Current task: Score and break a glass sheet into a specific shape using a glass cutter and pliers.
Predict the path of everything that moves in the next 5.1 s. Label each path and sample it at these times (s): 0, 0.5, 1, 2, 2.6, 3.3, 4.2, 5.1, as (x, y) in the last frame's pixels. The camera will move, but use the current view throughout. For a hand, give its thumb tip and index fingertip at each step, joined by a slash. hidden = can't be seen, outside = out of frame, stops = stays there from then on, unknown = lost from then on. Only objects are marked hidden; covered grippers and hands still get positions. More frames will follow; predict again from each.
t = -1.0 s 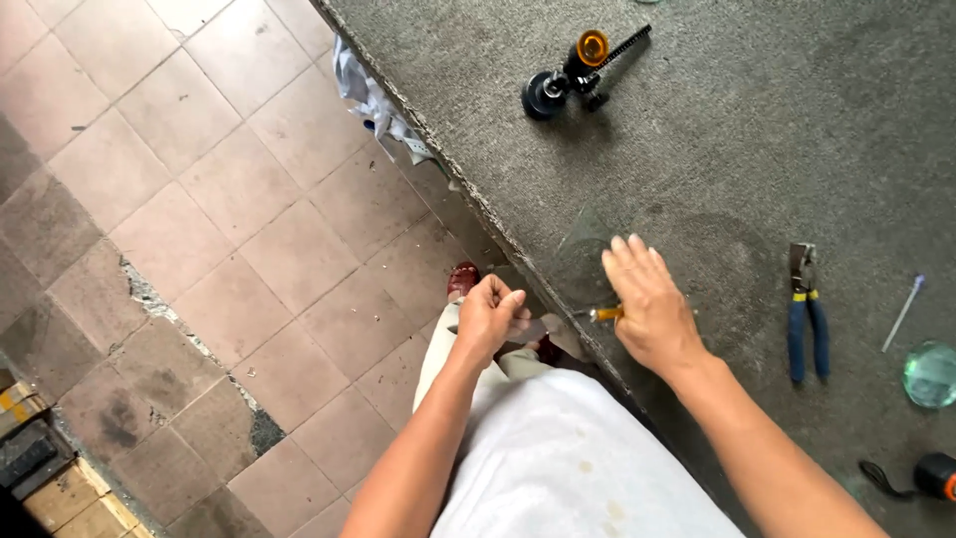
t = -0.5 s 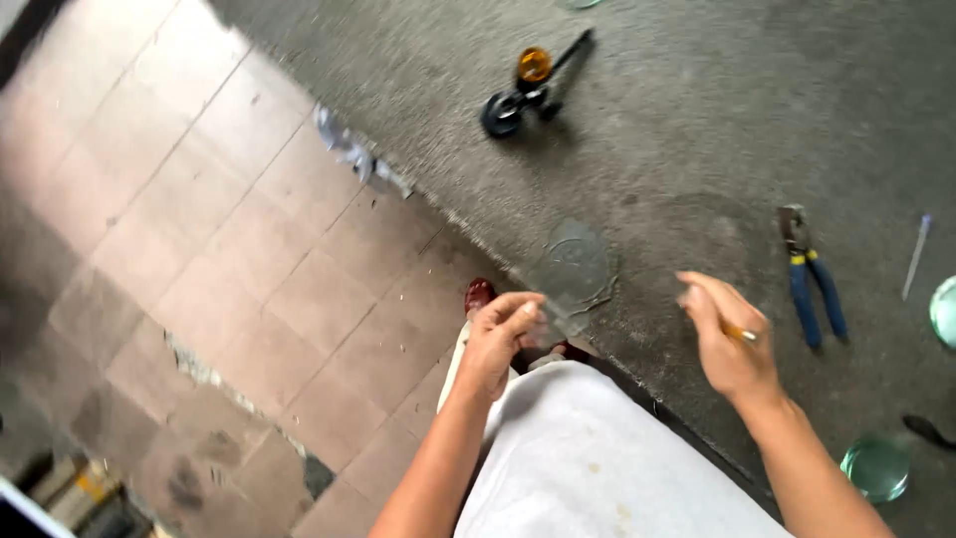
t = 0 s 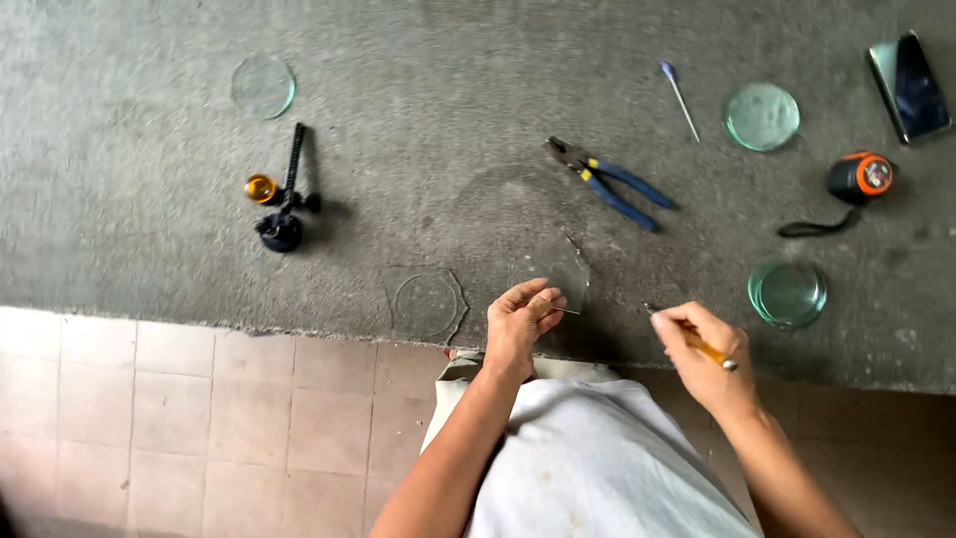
yellow-handled glass cutter: (693, 339) (643, 344) (619, 355) (630, 487) outside outside (693, 489) (714, 196)
blue-handled pliers: (606, 179) (606, 179) (606, 179) (606, 179) (606, 179) (606, 179) (606, 179) (604, 199)
clear scored glass piece: (554, 278) (557, 283) (560, 280) (592, 415) (661, 475) (678, 486) (630, 438) (510, 325)
left hand: (548, 293)/(548, 289) (521, 321)/(507, 312) (554, 291)/(527, 258) (593, 410)/(587, 405) (655, 471)/(648, 467) (676, 474)/(667, 470) (625, 435)/(621, 427) (501, 335)/(499, 318)
right hand: (665, 322)/(664, 317) (621, 324)/(626, 325) (598, 329)/(610, 336) (639, 513)/(623, 492) outside outside (696, 519)/(699, 488) (617, 236)/(622, 233)

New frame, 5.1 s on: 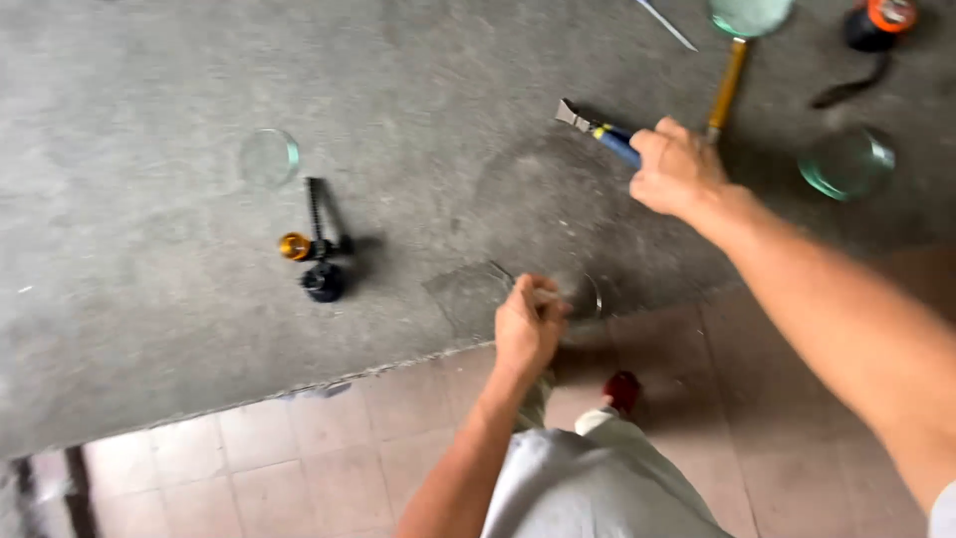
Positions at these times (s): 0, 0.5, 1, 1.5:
blue-handled pliers: (615, 140) (712, 424) (662, 378) (652, 372)
clear scored glass piece: (568, 294) (619, 288) stops
left hand: (562, 308)/(554, 292) (611, 295)/(593, 264) (611, 294)/(585, 268) (612, 290)/(578, 260)
right hand: (642, 172)/(645, 168) (699, 441)/(692, 440) (668, 404)/(660, 394) (659, 389)/(675, 406)

